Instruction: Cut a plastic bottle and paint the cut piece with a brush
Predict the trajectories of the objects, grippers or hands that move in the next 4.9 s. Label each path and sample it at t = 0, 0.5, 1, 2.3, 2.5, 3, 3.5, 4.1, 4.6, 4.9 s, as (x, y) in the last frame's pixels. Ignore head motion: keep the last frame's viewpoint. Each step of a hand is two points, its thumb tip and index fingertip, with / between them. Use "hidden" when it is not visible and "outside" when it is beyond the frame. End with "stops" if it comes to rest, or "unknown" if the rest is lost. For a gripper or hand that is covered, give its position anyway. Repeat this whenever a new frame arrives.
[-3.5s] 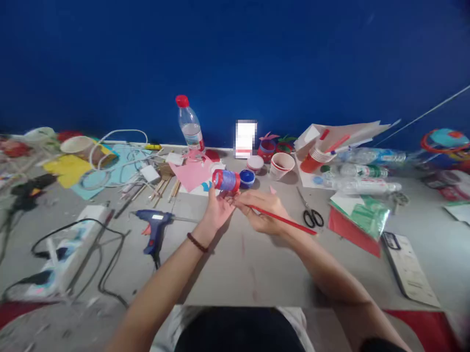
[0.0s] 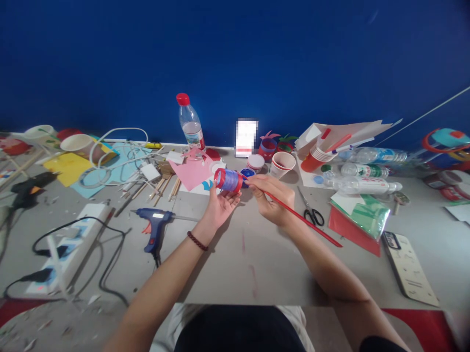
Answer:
long red paintbrush: (288, 208) (284, 204) (332, 183) (323, 222) (312, 229) (323, 221) (319, 222) (313, 220) (321, 223) (313, 221)
right hand: (253, 187)/(245, 189) (247, 197)/(240, 204) (288, 178)/(275, 181) (270, 194)/(259, 193) (261, 203)/(252, 205) (270, 196)/(259, 195) (263, 207)/(253, 207) (265, 200)/(255, 202) (268, 195)/(259, 197) (265, 200)/(257, 202)

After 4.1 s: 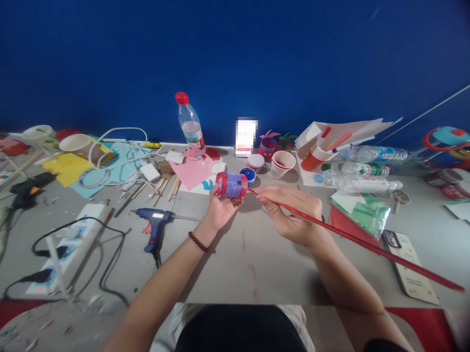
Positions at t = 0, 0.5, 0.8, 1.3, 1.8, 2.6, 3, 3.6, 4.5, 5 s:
long red paintbrush: (314, 220) (322, 222) (315, 221) (322, 218) (318, 222) (315, 226) (317, 218) (309, 218) (328, 218) (317, 233)

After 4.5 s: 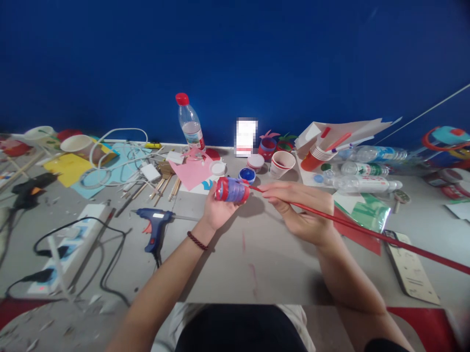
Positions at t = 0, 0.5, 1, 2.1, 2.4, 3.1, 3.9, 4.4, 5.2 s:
long red paintbrush: (327, 216) (316, 232) (326, 221) (326, 216) (328, 217) (300, 166) (313, 222) (292, 229) (309, 217)
right hand: (270, 198)/(262, 198) (261, 207)/(253, 207) (269, 196)/(261, 196) (268, 198)/(258, 197) (269, 203)/(259, 203) (287, 162)/(279, 170) (266, 197)/(256, 195) (253, 204)/(242, 203) (264, 195)/(253, 193)

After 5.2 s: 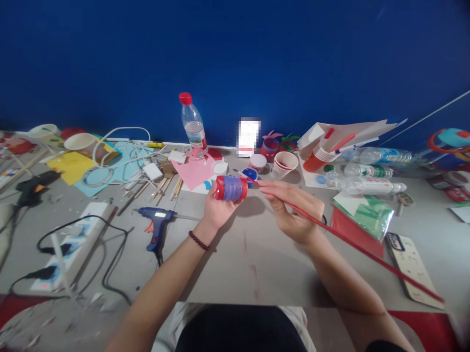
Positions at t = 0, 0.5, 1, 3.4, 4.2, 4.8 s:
blue-painted plastic bottle piece with red rims: (231, 189) (235, 185) (245, 182) (249, 195) stops
long red paintbrush: (314, 220) (326, 165) (335, 161) hidden (273, 196) (261, 202)
left hand: (217, 180)/(230, 179) (220, 180)/(231, 180) (236, 187)/(232, 178) (250, 202)/(244, 180) (201, 174)/(226, 168) (217, 181)/(221, 178)
right hand: (268, 196)/(258, 194) (320, 152)/(304, 159) (331, 150)/(317, 156) unknown

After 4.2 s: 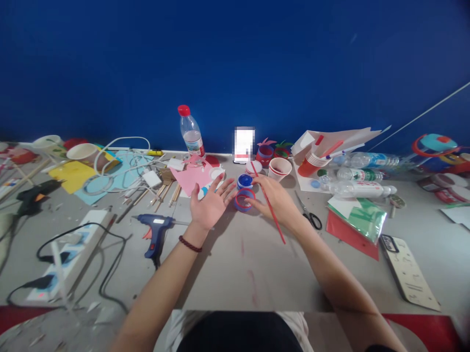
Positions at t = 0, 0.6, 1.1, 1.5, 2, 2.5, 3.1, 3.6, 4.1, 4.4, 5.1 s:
blue-painted plastic bottle piece with red rims: (245, 200) (245, 201) (262, 192) (289, 199) (290, 196) stops
long red paintbrush: (267, 200) (256, 207) (281, 205) (306, 204) (311, 200) (344, 155) (317, 152) (309, 155) (306, 158) (310, 155) (304, 157)
left hand: (199, 181)/(222, 175) (214, 188)/(218, 185) (216, 187)/(219, 184) (222, 190)/(224, 186) (220, 189)/(225, 187) (238, 197)/(237, 194) (236, 196)/(241, 195) (239, 197)/(243, 197) stops
right hand: (248, 198)/(249, 184) (241, 204)/(242, 190) (260, 198)/(260, 183) (287, 201)/(292, 189) (291, 195)/(296, 185) (317, 149)/(312, 150) (299, 156)/(299, 159) (298, 157)/(296, 161) (299, 158)/(297, 167) (304, 155)/(300, 162) (299, 154)/(298, 165)

